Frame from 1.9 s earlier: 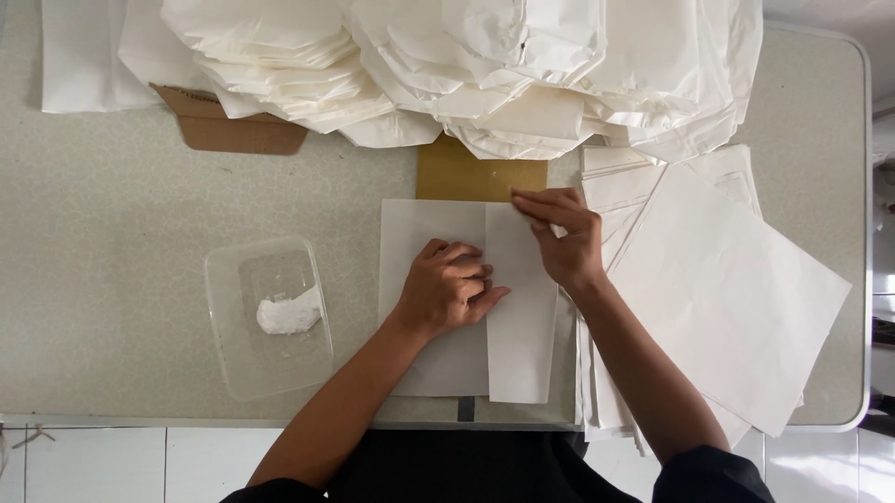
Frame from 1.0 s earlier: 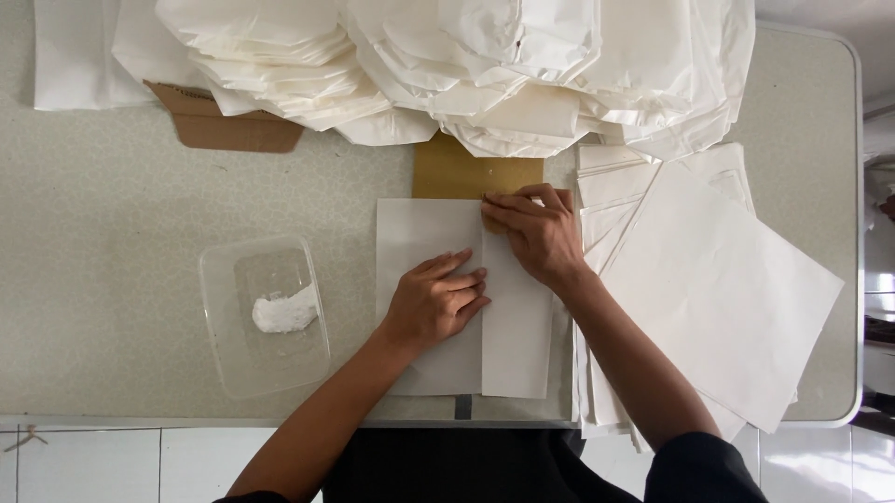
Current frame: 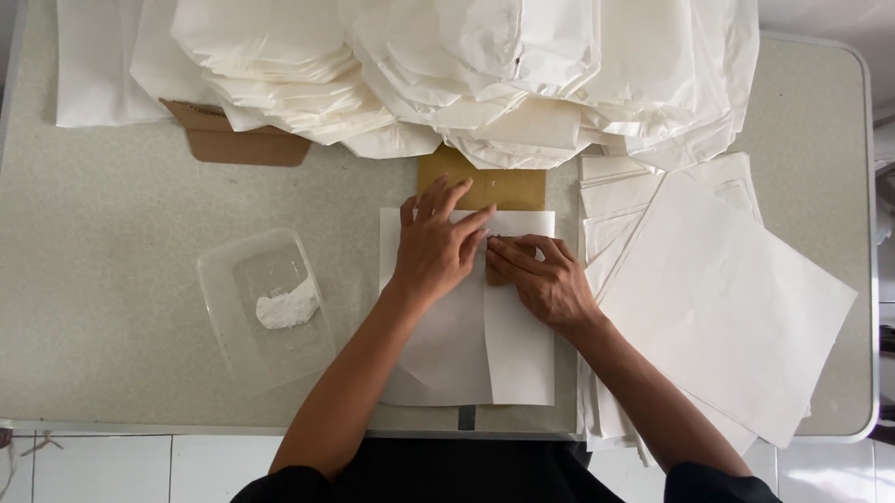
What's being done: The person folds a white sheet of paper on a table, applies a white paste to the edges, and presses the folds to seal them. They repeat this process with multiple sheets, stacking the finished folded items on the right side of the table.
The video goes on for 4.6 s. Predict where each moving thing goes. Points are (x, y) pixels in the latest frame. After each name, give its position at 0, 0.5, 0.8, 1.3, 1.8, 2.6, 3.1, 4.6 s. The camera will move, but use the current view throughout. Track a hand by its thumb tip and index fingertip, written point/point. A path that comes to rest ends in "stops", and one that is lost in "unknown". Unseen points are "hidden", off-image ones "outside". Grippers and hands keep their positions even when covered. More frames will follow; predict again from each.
small brown cardboard spreader: (496, 264) (494, 289) (496, 322) (491, 308) (495, 283) (501, 243) (483, 309) (485, 352)
left hand: (481, 231)/(490, 212) (487, 225)/(482, 176) (487, 225)/(482, 175) (489, 222)/(479, 168) (489, 223)/(480, 171) (478, 227)/(472, 172) stops
right hand: (513, 268)/(489, 255) (517, 290)/(490, 279) (518, 324)/(493, 321) (499, 327)/(495, 328) (278, 312)/(292, 318) (485, 260)/(484, 250) (484, 314)/(474, 315) (489, 361)/(483, 363)

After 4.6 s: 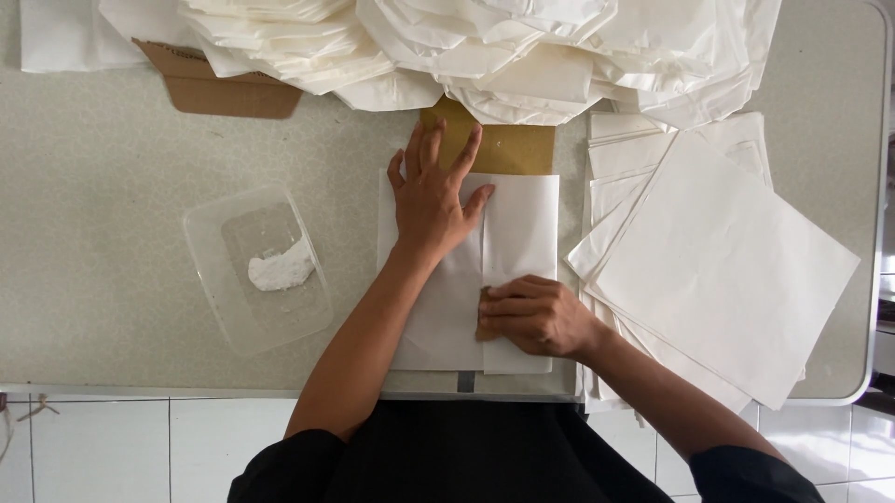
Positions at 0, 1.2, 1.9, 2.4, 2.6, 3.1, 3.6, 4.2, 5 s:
white paper sheet: (473, 272) (473, 272) (473, 272) (473, 272) (473, 272) (473, 272) (473, 272) (455, 282) (460, 290)
small brown cardboard spreader: (487, 316) (486, 343) (497, 296) (481, 346) (462, 350) (385, 338) (288, 323) stops
left hand: (490, 187)/(478, 131) (489, 185)/(476, 125) (488, 185)/(472, 125) (488, 187)/(473, 127) (486, 185)/(474, 128) (485, 194)/(476, 142) (482, 191)/(472, 189) (418, 191)/(382, 149) (434, 194)/(440, 168)
right hand: (494, 322)/(487, 325) (484, 356)/(471, 344) (502, 317)/(487, 314) (483, 377)/(477, 369) (476, 351)/(465, 357) (255, 348)/(238, 345) (505, 189)/(507, 162) (502, 187)/(503, 184) (501, 190)/(500, 187)

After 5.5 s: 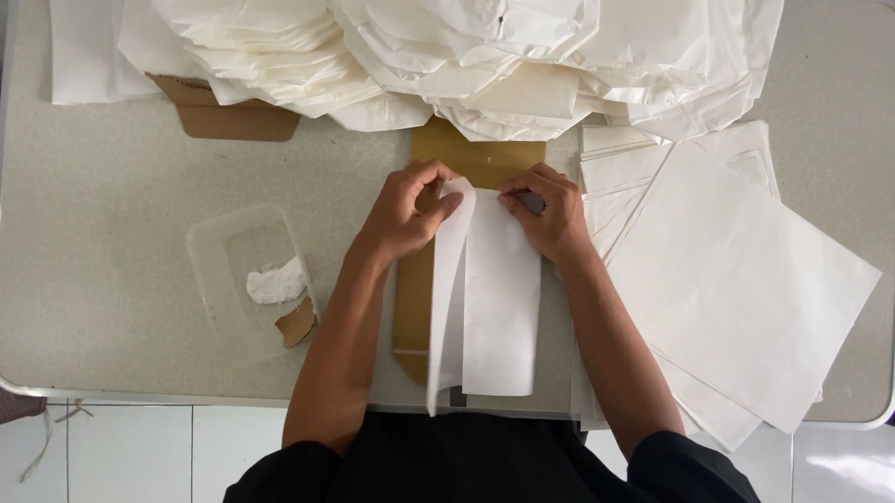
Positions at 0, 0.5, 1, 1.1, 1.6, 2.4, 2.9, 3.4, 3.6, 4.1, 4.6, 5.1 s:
left hand: (456, 199)/(457, 196) (448, 183)/(448, 204) (456, 186)/(454, 193) (458, 187)/(457, 190) (456, 186)/(456, 191) (461, 187)/(457, 193) (465, 185)/(463, 190) (474, 281)/(481, 258) (482, 336)/(480, 284) (490, 370)/(480, 267) (487, 301)/(473, 226) (490, 380)/(488, 269)
right hand: (504, 194)/(502, 192) (504, 195)/(503, 192) (502, 195)/(502, 193) (502, 196)/(501, 192) (493, 207)/(501, 194) (493, 202)/(502, 195) (495, 201)/(497, 190) (497, 210)/(483, 207) (498, 210)/(485, 208) (500, 209)/(490, 205) (497, 203)/(494, 202) (502, 205)/(484, 221)

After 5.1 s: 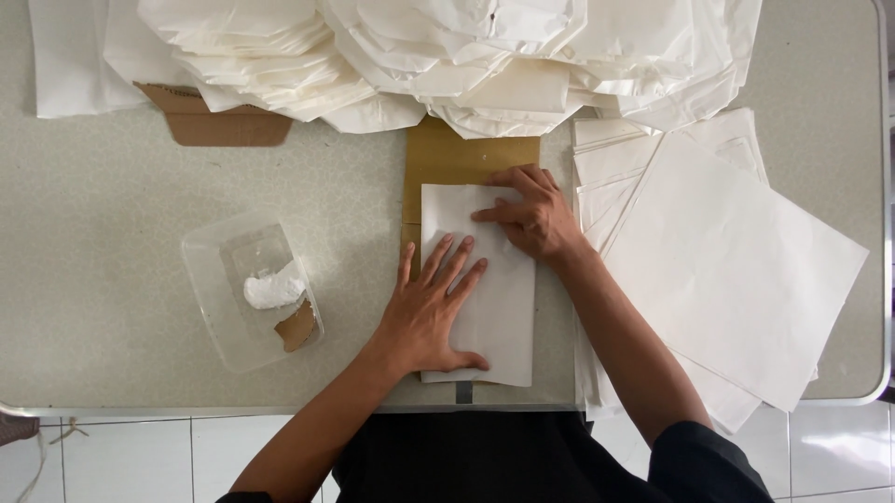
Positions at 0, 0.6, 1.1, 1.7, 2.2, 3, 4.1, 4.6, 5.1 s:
white paper sheet: (478, 284) (480, 286) (491, 183) (477, 240) (461, 230) (486, 243) (488, 278) (484, 258) (478, 254)
left hand: (492, 374)/(485, 263) (490, 372)/(483, 254) (426, 246)/(352, 206) (385, 220)/(381, 224) (374, 211)/(369, 200) (415, 248)/(388, 206) (412, 329)/(452, 271) (363, 273)/(441, 246) (393, 278)/(452, 268)
right hand: (496, 199)/(479, 215) (477, 203)/(479, 182) (592, 175)/(595, 170) (570, 234)/(591, 227) (567, 225)/(571, 215) (545, 240)/(560, 217) (540, 275)/(542, 245) (498, 267)/(564, 183) (501, 254)/(553, 182)

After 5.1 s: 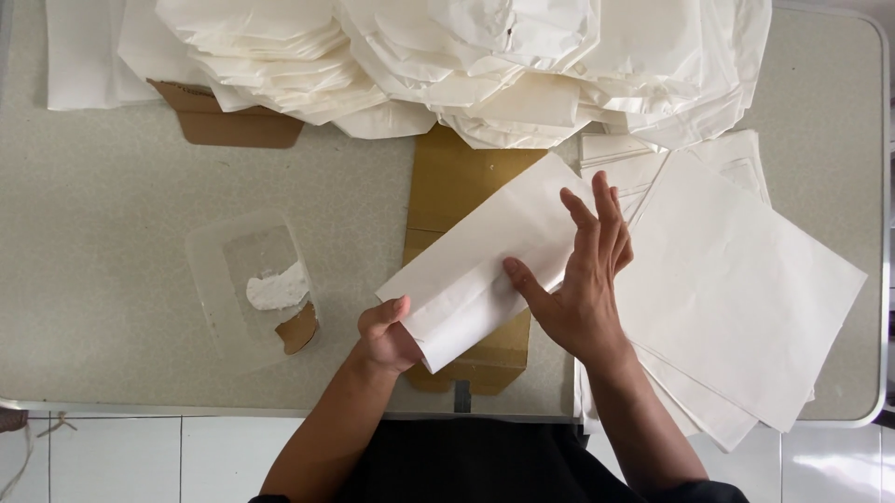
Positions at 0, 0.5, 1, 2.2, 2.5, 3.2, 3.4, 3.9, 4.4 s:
white paper sheet: (487, 263) (499, 253) (507, 239) (491, 268) (484, 284) stops
small brown cardboard spreader: (296, 328) (296, 328) (296, 328) (296, 328) (296, 328) (296, 328) (296, 328) (277, 311) (256, 294)
left hand: (400, 283)/(459, 275) (400, 265)/(469, 255) (411, 239)/(473, 247) (444, 238)/(426, 252) (461, 232)/(450, 197) (480, 257)/(485, 213) (476, 258)/(483, 216) (478, 257)/(487, 217) (481, 257)/(476, 210)
right hand: (508, 263)/(562, 195) (469, 310)/(467, 248) (424, 386)/(410, 312) (529, 251)/(536, 232) (515, 264)/(544, 213) (490, 258)/(497, 213) (441, 263)/(440, 236) (276, 337)/(286, 340) (274, 302)/(272, 306)

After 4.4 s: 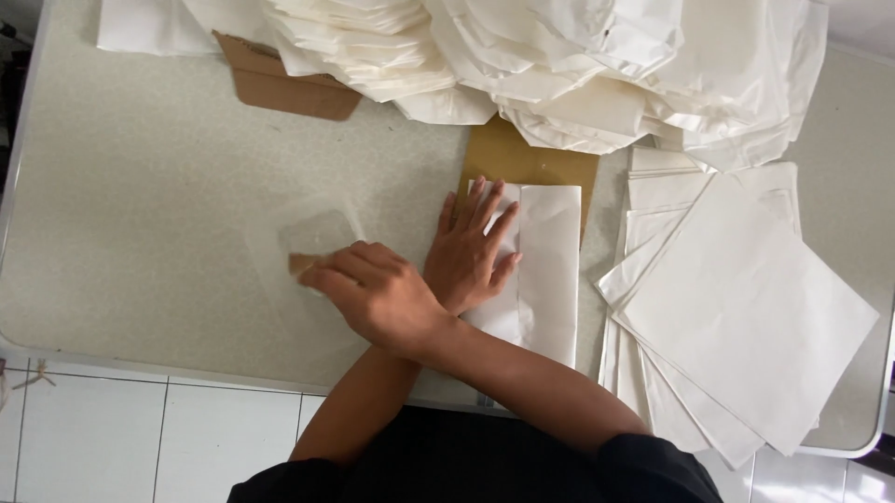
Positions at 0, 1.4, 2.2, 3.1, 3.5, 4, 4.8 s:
white paper sheet: (522, 284) (529, 282) (527, 283) (527, 283) (527, 283) (527, 283) (518, 263)
small brown cardboard spreader: (306, 265) (590, 199) (551, 189) (582, 168) (459, 226) (352, 326) (340, 319)
clear plastic tub of white paste: (309, 271) (336, 270) stops
left hand: (514, 255)/(515, 207) (540, 241)/(546, 234) (534, 241)/(539, 245) (535, 243)/(536, 235) (534, 247)/(535, 202) (541, 241)/(534, 188) (518, 260)/(509, 208)
right hand: (319, 276)/(315, 280) (612, 217)/(611, 195) (548, 199)/(539, 212) (595, 179)/(569, 181) (494, 242)/(480, 245) (387, 338)/(370, 334) (566, 227)/(558, 205)

